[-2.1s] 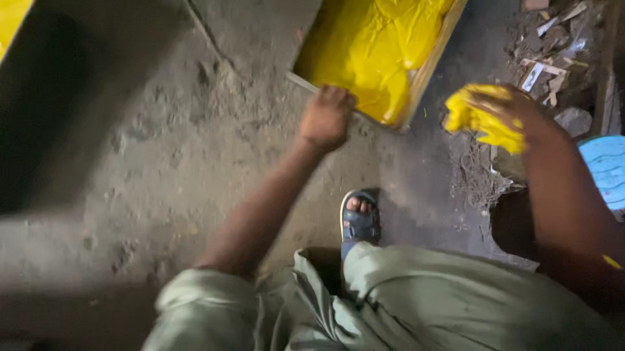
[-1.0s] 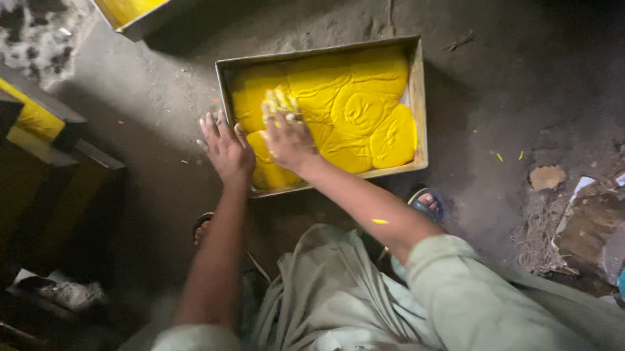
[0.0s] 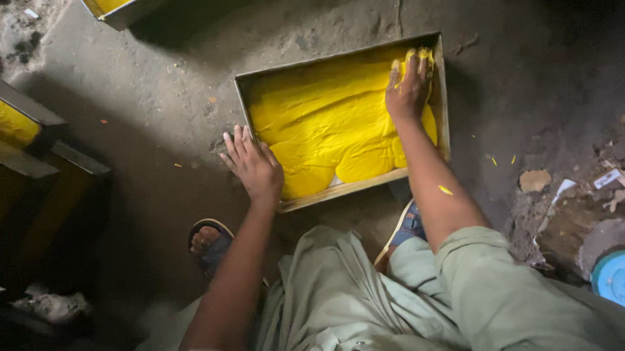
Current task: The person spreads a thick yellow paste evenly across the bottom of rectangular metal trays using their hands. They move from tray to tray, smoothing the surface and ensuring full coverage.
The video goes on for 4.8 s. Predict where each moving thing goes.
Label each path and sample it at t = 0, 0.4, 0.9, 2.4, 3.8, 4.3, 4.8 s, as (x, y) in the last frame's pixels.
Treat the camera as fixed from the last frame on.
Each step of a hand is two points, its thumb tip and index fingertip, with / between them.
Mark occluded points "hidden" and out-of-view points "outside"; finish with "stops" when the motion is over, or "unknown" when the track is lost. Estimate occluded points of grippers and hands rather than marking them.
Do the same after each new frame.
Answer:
rectangular metal tray of yellow paste: (344, 121) (344, 119) (346, 119) (324, 80) (347, 102) (355, 102) (345, 91)
left hand: (263, 146)/(246, 129) (261, 145)/(246, 131) (266, 152)/(245, 127) (269, 147)/(231, 110) (305, 175)/(285, 126) (280, 140)/(274, 90) (296, 179)/(261, 142)
right hand: (392, 59)/(414, 40) (286, 120)/(283, 105) (297, 101)/(304, 77) (368, 7)/outside (356, 19)/outside (332, 50)/(335, 21) (351, 33)/outside

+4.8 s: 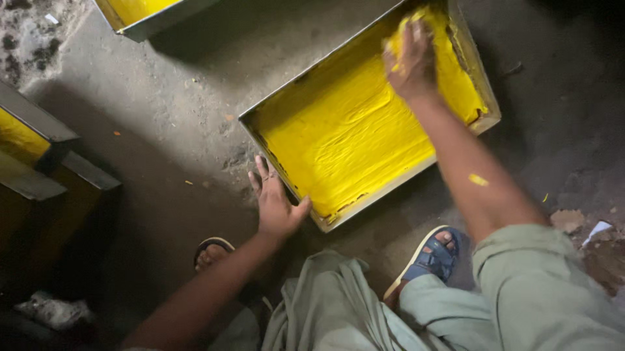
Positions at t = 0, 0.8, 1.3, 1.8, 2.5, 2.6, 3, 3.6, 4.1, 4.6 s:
rectangular metal tray of yellow paste: (369, 112) (367, 122) (344, 123) (371, 117) (355, 104) (350, 113) (319, 123) (312, 117) (310, 120) (314, 124)
left hand: (309, 200)/(276, 160) (266, 117)/(255, 66) (321, 193)/(288, 156) (297, 135)/(290, 84) (273, 176)/(251, 134) (262, 163)/(248, 112) (259, 118)/(212, 89) (237, 128)/(227, 106) (234, 113)/(225, 97) (246, 121)/(246, 123)
right hand: (381, 49)/(404, 13) (330, 51)/(335, 34) (314, 61)/(333, 25) (344, 53)/(351, 35) (249, 133)/(239, 118) (257, 115)/(248, 101) (311, 29)/(347, 4) (250, 73)/(234, 55) (323, 206)/(303, 192) (388, 196)/(393, 194)

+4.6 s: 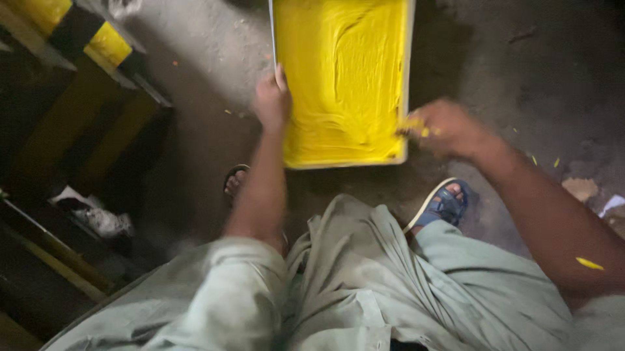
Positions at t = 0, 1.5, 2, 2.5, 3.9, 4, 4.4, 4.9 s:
rectangular metal tray of yellow paste: (342, 73) (400, 86) (401, 86) (383, 67) (339, 77) (341, 78) stops
left hand: (283, 64)/(282, 70) (378, 142)/(384, 149) (377, 142)/(383, 148) (331, 87)/(327, 92) (277, 62)/(267, 40) (277, 62)/(267, 41) (280, 57)/(268, 39) (283, 57)/(271, 43)
right hand: (404, 133)/(408, 136) (452, 71)/(499, 65) (380, 78)/(418, 67) (448, 44)/(422, 59) (365, 113)/(352, 85) (370, 119)/(359, 89) (384, 130)/(374, 95) (422, 121)/(407, 99)

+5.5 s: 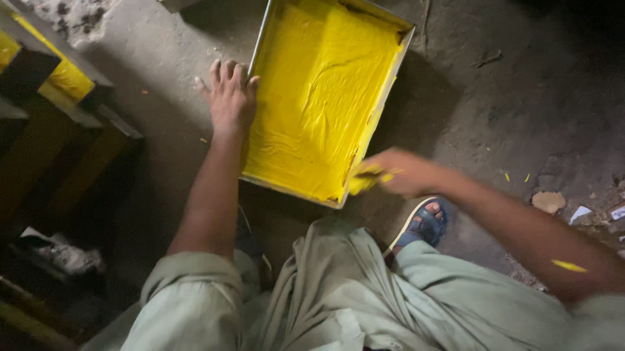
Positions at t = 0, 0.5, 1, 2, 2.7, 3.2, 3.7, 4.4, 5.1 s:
rectangular metal tray of yellow paste: (322, 96) (326, 98) (346, 102) hidden hidden hidden hidden hidden hidden
rectangular metal tray of yellow paste: outside outside outside hidden outside (354, 78) (374, 105) (377, 111) (371, 99)
left hand: (254, 76)/(247, 73) (267, 90)/(248, 67) (299, 133)/(282, 81) unknown
right hand: (381, 182)/(353, 177) (337, 139)/(337, 136) (502, 161)/(513, 153) (529, 159)/(519, 154) (521, 177)/(514, 174) (501, 159)/(498, 145) (318, 98)/(318, 72) (449, 76)/(475, 61) (313, 60)/(314, 29)

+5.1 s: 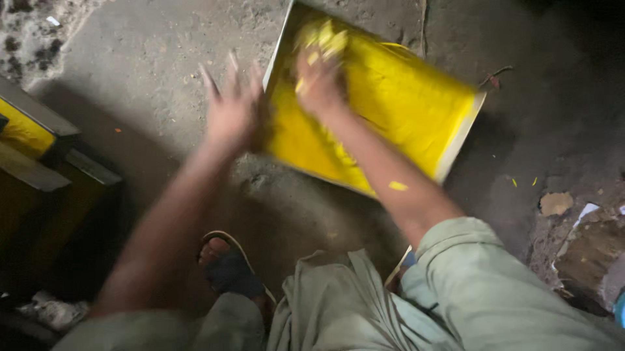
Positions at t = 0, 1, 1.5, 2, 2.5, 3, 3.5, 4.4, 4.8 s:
rectangular metal tray of yellow paste: (366, 105) (333, 92) (325, 79) (333, 114) (338, 113) (330, 96) (327, 87) (326, 97) (310, 94)
left hand: (273, 100)/(260, 60) (227, 116)/(189, 86) (267, 188)/(242, 143) (239, 104)/(210, 80) (289, 198)/(271, 144) (245, 132)/(194, 99) (276, 189)/(240, 144) (287, 155)/(256, 116) (240, 120)/(228, 99)
right hand: (301, 73)/(300, 39) (340, 17)/outside (241, 66)/(243, 28) (338, 42)/(362, 4) (286, 51)/(301, 9) (361, 19)/outside (275, 68)/(276, 31) unknown

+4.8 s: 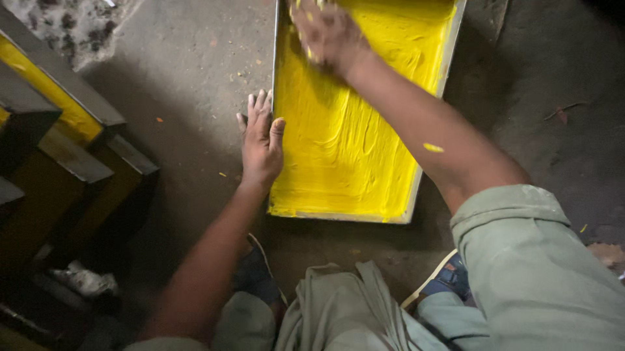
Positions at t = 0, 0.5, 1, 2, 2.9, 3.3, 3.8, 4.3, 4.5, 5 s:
rectangular metal tray of yellow paste: (356, 102) (354, 102) (354, 100) (358, 104) (361, 101) (356, 106) (344, 105) (347, 110) (347, 107) (346, 105)
left hand: (281, 121)/(271, 97) (278, 107)/(266, 92) (279, 102)/(266, 88) (281, 108)/(269, 97) (282, 106)/(269, 96) (278, 105)/(267, 78) (261, 94)/(248, 71) (261, 104)/(250, 79) stops
right hand: (297, 34)/(283, 11) (350, 191)/(326, 178) (432, 187)/(432, 190) (374, 71)/(413, 30) (347, 172)/(357, 143) (389, 139)/(375, 138) (430, 82)/(408, 72) (376, 128)/(371, 94) (377, 139)/(371, 103) (393, 141)/(389, 107)

